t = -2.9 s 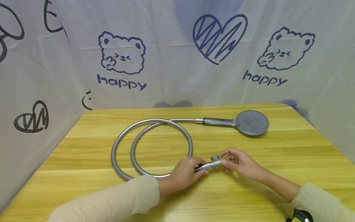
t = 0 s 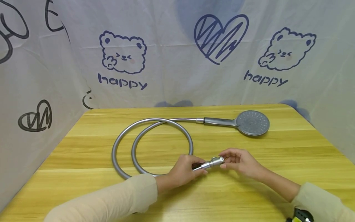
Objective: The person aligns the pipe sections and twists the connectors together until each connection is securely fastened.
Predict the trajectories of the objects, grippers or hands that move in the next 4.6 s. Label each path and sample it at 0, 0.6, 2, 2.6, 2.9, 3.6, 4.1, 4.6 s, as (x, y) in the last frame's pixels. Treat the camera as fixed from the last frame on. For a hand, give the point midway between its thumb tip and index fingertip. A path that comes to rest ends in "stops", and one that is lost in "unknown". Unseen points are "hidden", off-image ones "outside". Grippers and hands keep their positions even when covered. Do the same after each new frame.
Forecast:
chrome T-shaped valve connector: (217, 162) (217, 162) (213, 165) stops

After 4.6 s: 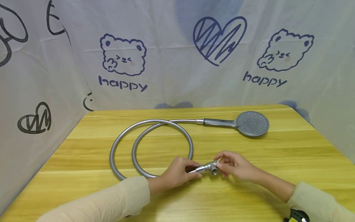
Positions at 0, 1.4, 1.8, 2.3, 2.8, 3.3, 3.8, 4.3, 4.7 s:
right hand: (213, 160) (213, 167) (213, 169) (213, 171) (213, 171) (212, 170) (212, 169) stops

